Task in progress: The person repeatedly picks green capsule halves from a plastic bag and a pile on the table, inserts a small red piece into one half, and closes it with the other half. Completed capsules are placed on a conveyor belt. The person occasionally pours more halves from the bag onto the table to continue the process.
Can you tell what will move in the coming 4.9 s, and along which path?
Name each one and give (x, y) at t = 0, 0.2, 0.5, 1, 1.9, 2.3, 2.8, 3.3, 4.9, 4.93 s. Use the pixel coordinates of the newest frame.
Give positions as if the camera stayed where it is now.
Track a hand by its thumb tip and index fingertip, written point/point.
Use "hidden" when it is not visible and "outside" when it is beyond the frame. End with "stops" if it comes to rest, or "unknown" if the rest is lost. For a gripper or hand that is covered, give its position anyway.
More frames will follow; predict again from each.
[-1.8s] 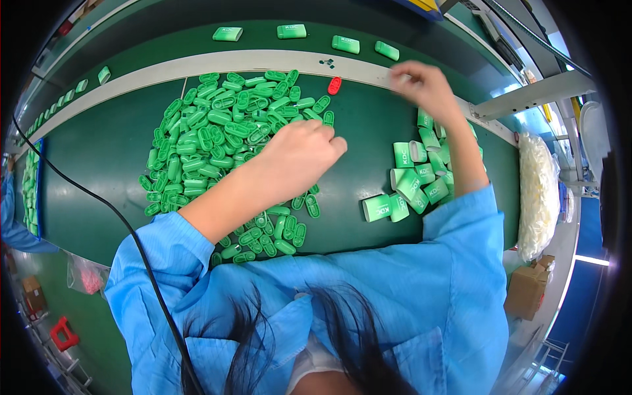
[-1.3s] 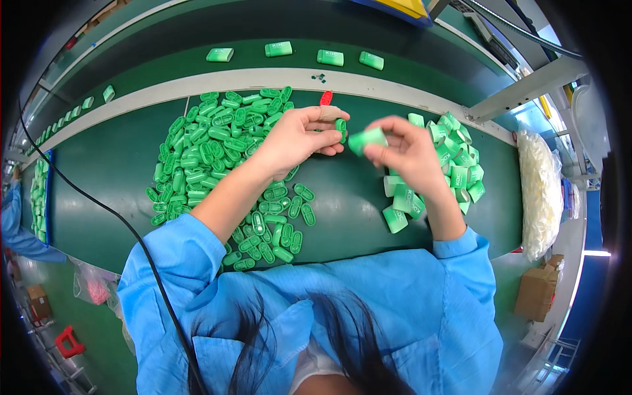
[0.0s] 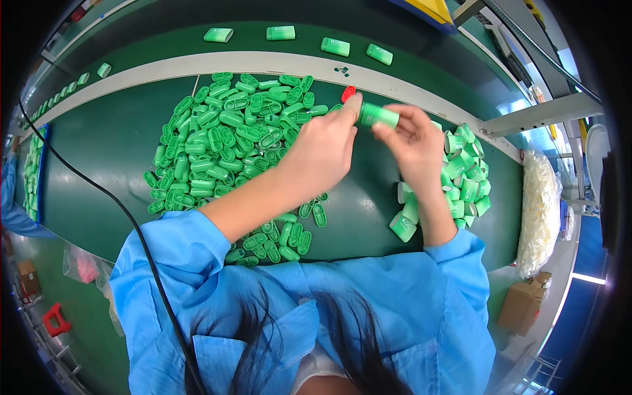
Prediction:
green printed capsule shell: (378, 117) (411, 66) (311, 36) stops
green printed capsule shell: hidden hidden hidden (401, 133) (380, 118) (377, 116) (345, 47) stops
green printed capsule shell: hidden hidden hidden hidden hidden hidden hidden (412, 113) (387, 118) (386, 119)
left hand: (353, 129)/(362, 97) (338, 112)/(358, 96) (332, 136)/(344, 131) (365, 126)/(370, 109) (358, 122)/(361, 101) (355, 126)/(360, 91) (333, 114)/(331, 106) (359, 125)/(355, 113) (354, 123)/(353, 101) (354, 123)/(353, 101)
right hand: (376, 127)/(383, 110) (406, 68)/(409, 67) (413, 77)/(418, 66) (400, 136)/(401, 124) (382, 129)/(384, 110) (378, 127)/(384, 108) (414, 75)/(420, 70) (401, 107)/(406, 108) (376, 121)/(375, 103) (376, 121)/(375, 103)

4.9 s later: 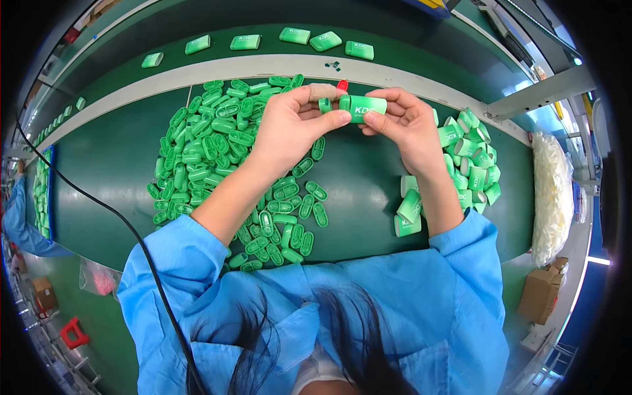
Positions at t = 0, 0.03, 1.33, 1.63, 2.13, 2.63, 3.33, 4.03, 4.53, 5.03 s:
green printed capsule shell: (367, 110) (367, 110) (351, 105) (352, 93) (379, 50) (375, 46) stops
small red oval cap: (343, 86) (343, 86) (343, 86) (343, 86) (343, 86) (510, 127) (511, 168) stops
green oval cap: (325, 105) (325, 105) hidden (333, 105) (328, 85) (371, 72) (347, 87) (334, 77) (340, 91) (347, 89)
left hand: (345, 118)/(343, 96) (345, 118)/(343, 96) (345, 122)/(345, 87) (335, 114)/(320, 72) (337, 96)/(330, 74) (373, 80)/(372, 64) (349, 95)/(353, 82) (336, 85)/(339, 75) (339, 96)/(345, 83) (344, 101)/(344, 79)
right hand: (367, 114)/(366, 96) (367, 114)/(366, 96) (363, 116)/(368, 97) (367, 98)/(372, 82) (378, 63)/(373, 45) (503, 126)/(506, 120) (446, 109)/(446, 99) (368, 116)/(371, 94) (364, 101)/(358, 87) (367, 105)/(369, 85)

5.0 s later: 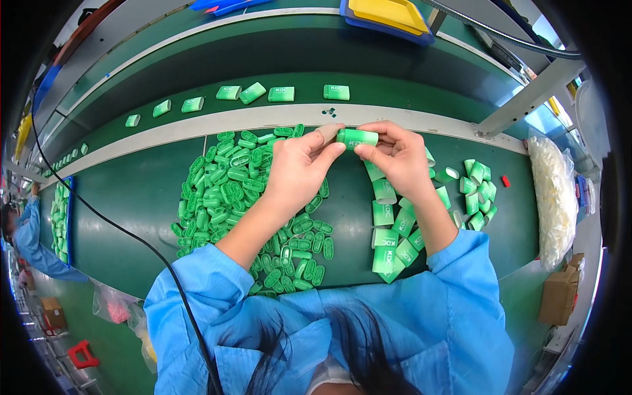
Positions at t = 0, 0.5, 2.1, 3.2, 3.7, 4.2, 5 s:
green printed capsule shell: (357, 139) (352, 149) (340, 94) stops
green printed capsule shell: hidden hidden (359, 146) (323, 143) (383, 96) (362, 101) (362, 101)
green printed capsule shell: hidden hidden hidden hidden (403, 137) (391, 131) (351, 138)
green oval cap: hidden hidden (330, 140) (341, 134) hidden hidden hidden
green oval cap: hidden hidden hidden hidden hidden (320, 120) (332, 138)
left hand: (339, 148)/(338, 127) (334, 160)/(335, 133) (330, 144)/(333, 134) (341, 155)/(334, 123) (280, 119)/(270, 119) (325, 124)/(323, 107) (333, 145)/(333, 124)
right hand: (359, 149)/(360, 130) (354, 156)/(357, 136) (355, 149)/(353, 136) (357, 141)/(358, 126) (395, 91)/(403, 86) (390, 138)/(398, 127) (350, 144)/(350, 130)

